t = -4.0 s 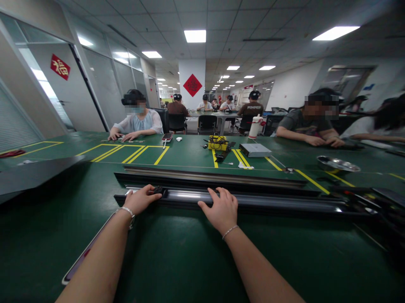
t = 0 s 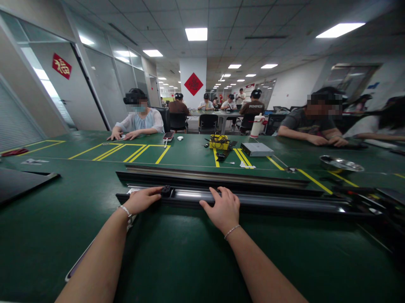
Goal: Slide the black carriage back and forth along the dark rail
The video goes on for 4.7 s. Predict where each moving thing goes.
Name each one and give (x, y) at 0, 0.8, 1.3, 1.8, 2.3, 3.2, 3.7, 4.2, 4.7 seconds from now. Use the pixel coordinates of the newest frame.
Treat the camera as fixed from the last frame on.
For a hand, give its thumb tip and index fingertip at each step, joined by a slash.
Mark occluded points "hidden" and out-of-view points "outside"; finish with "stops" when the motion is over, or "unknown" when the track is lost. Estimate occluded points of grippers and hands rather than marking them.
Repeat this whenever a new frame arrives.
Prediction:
left hand: (160, 195)/(163, 188) (161, 195)/(163, 190) (162, 197)/(164, 190) (164, 199)/(166, 191) (164, 199)/(166, 191) (167, 203)/(168, 190) (166, 205)/(168, 190) (166, 205)/(169, 191) (170, 197)/(170, 190)

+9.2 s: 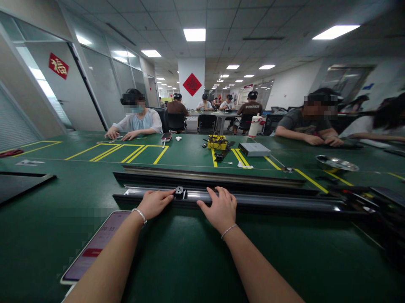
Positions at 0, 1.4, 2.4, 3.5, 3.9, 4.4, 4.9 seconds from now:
left hand: (173, 196)/(175, 192) (174, 196)/(177, 191) (175, 197)/(178, 191) (177, 200)/(179, 192) stops

